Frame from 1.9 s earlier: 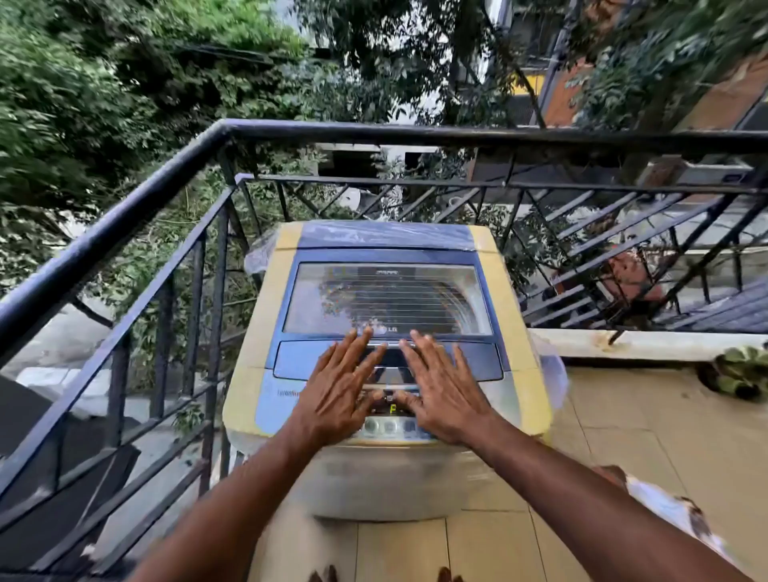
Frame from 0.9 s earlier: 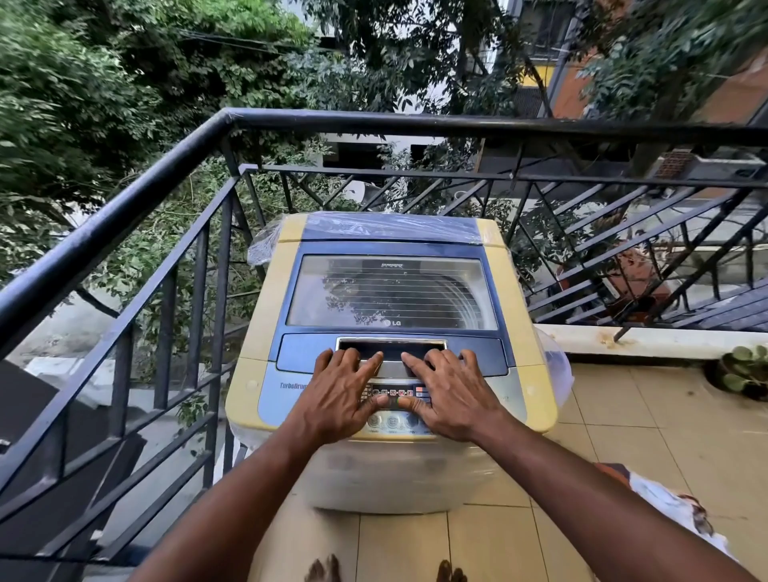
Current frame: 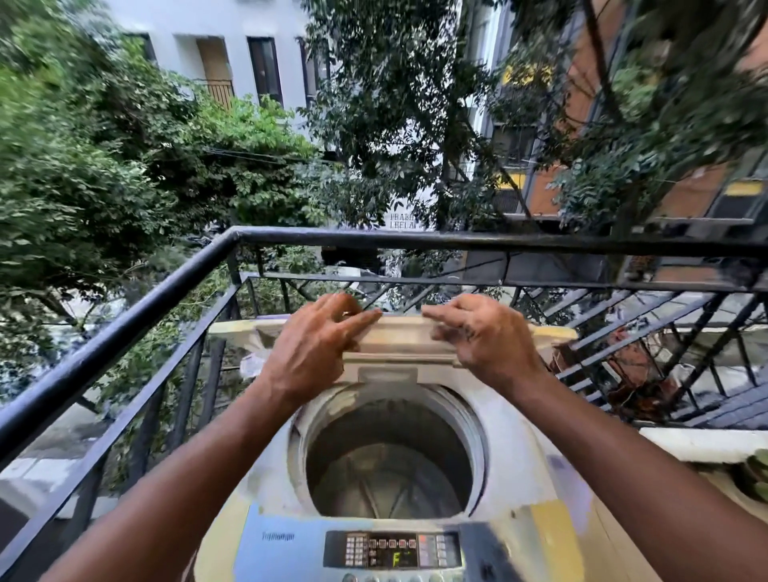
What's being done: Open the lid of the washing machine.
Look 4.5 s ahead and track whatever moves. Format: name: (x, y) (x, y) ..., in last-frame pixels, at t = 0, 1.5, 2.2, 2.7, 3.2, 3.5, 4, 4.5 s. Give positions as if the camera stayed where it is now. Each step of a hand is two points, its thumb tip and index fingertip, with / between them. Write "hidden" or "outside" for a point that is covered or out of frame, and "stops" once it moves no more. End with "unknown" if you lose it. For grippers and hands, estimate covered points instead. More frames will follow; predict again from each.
washing machine lid with glass window: (394, 334) (397, 286) (397, 286) (386, 300) stops
left hand: (348, 339)/(375, 308) (382, 270)/(375, 208) (383, 277)/(376, 211) (380, 282)/(371, 218) (381, 310)/(368, 249) (361, 334)/(356, 278) (370, 369)/(362, 313) (419, 436)/(421, 376)
right hand: (436, 325)/(424, 305) (425, 287)/(418, 214) (425, 292)/(419, 215) (412, 293)/(424, 215) (405, 315)/(428, 247) (417, 343)/(435, 277) (417, 369)/(437, 306) (428, 439)/(452, 376)

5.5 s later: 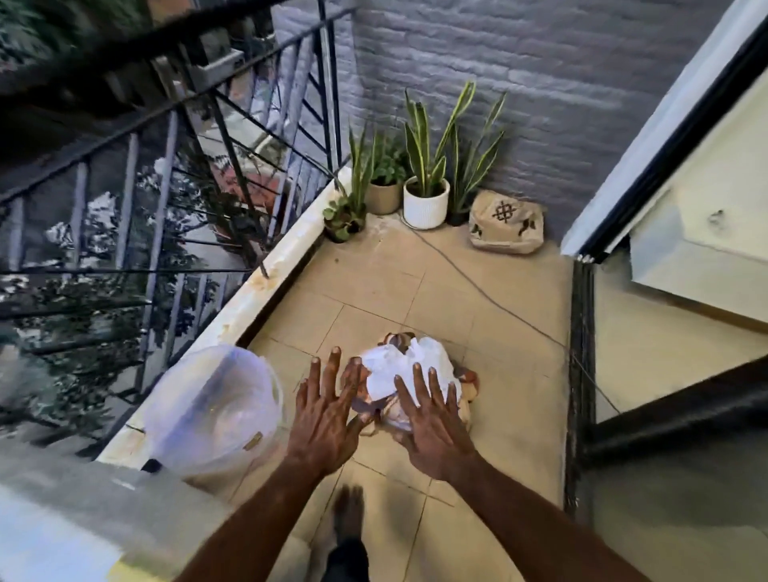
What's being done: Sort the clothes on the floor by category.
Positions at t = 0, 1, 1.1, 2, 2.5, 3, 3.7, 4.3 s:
small white cloth: (390, 370) (390, 370) (399, 374) (489, 374) (515, 415) (486, 362) (486, 362) hidden
white cloth: (432, 360) (432, 360) (432, 360) (432, 360) (432, 360) (432, 360) (446, 348) (498, 394)
left hand: (371, 406)/(354, 362) (399, 393)/(396, 369) (403, 394)/(396, 367) (475, 407)/(482, 392) (420, 402)/(412, 375) (417, 389)/(421, 373) (420, 364)/(418, 345) (474, 393)/(473, 372)
right hand: (399, 431)/(400, 374) (416, 374)/(429, 346) (416, 369)/(423, 353) (500, 387)/(492, 388) (507, 437)/(516, 440) (429, 373)/(449, 364) (459, 347)/(458, 345) (519, 407)/(525, 402)

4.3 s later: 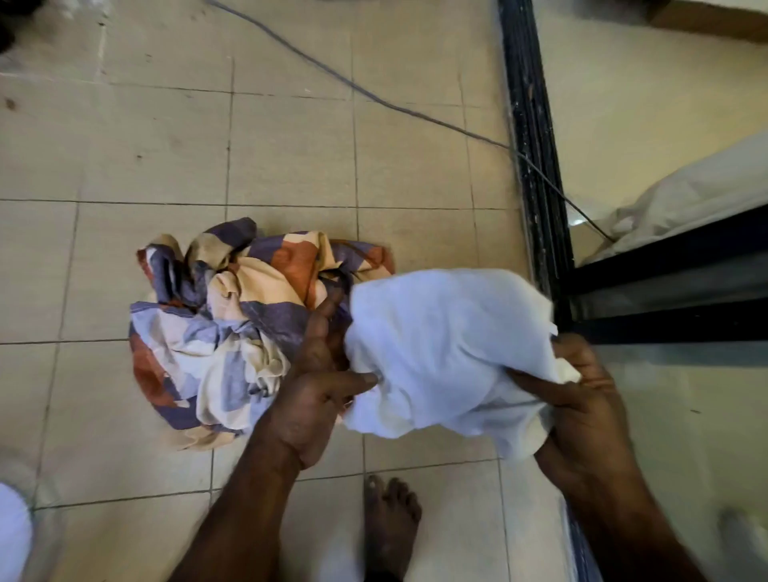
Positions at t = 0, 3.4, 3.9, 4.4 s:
white cloth: (454, 354) (473, 376) stops
purple, orange and beige patterned sheet: (234, 330) hidden hidden (9, 335)

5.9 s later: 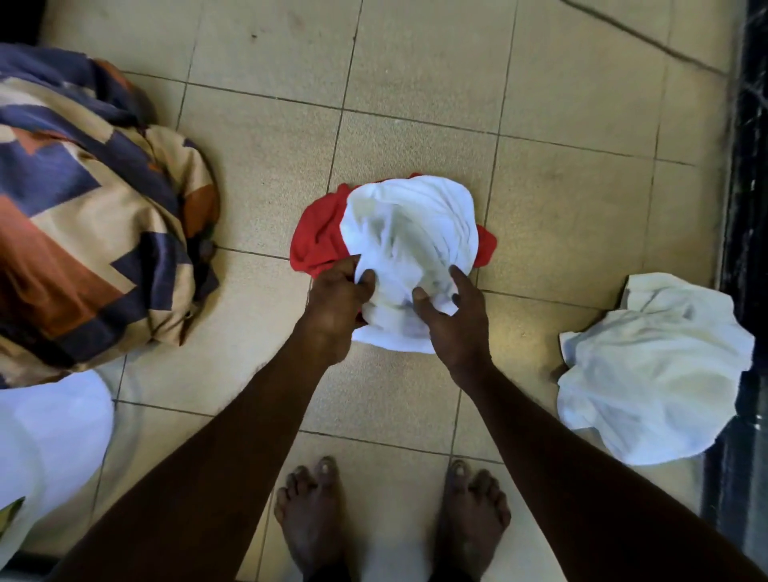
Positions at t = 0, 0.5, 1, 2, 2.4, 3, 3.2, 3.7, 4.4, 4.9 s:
white garment: (408, 258) (455, 293) outside (594, 362) stops
red shirt: (326, 234) (326, 234) (326, 234) (326, 234) (398, 255) (398, 324) (386, 318) (318, 282) outside (51, 206)
left hand: (373, 279)/(381, 267) (344, 307)/(343, 260) (751, 329)/(677, 318) (383, 347)/(363, 326) (347, 352)/(329, 322) (303, 305)/(325, 254) (275, 365)/(322, 295) outside/(105, 259) outside outside
right hand: (415, 287)/(447, 268) (546, 252)/(494, 246) outside (413, 345)/(419, 292) (369, 327)/(384, 292) (460, 385)/(404, 411) (474, 319)/(437, 307) (269, 235)/(241, 232) outside (71, 274)/outside

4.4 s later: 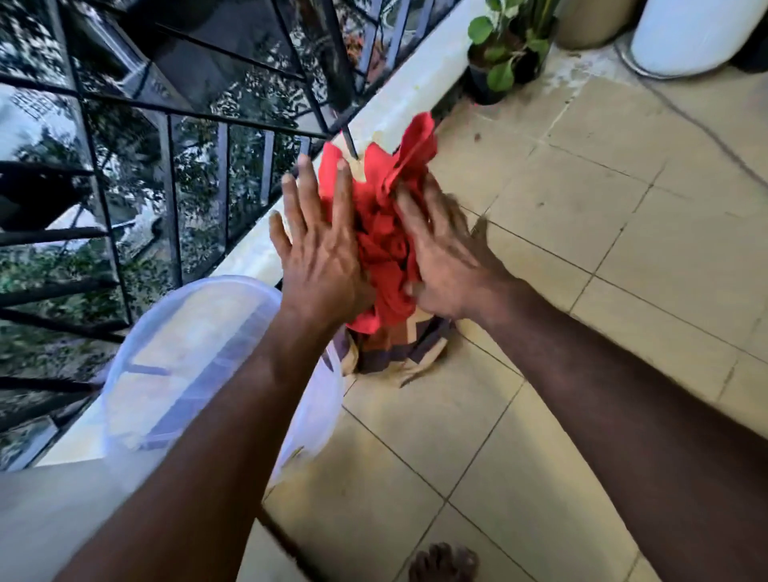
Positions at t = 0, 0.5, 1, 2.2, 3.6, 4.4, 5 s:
purple, orange and beige patterned sheet: (396, 336) (396, 336) (396, 336) (396, 336) (396, 336) (403, 269) (404, 278)
red shirt: (378, 228) (370, 261) (370, 261) (370, 261) (377, 279) (474, 365) (450, 338)
left hand: (364, 275)/(339, 170) (448, 340)/(416, 272) (652, 568)/(690, 488) outside (426, 312)/(414, 302) (452, 353)/(408, 315) (426, 314)/(376, 266)
right hand: (408, 280)/(407, 175) (473, 350)/(467, 277) outside outside (390, 276)/(431, 235) (486, 345)/(488, 323) (451, 311)/(507, 307)

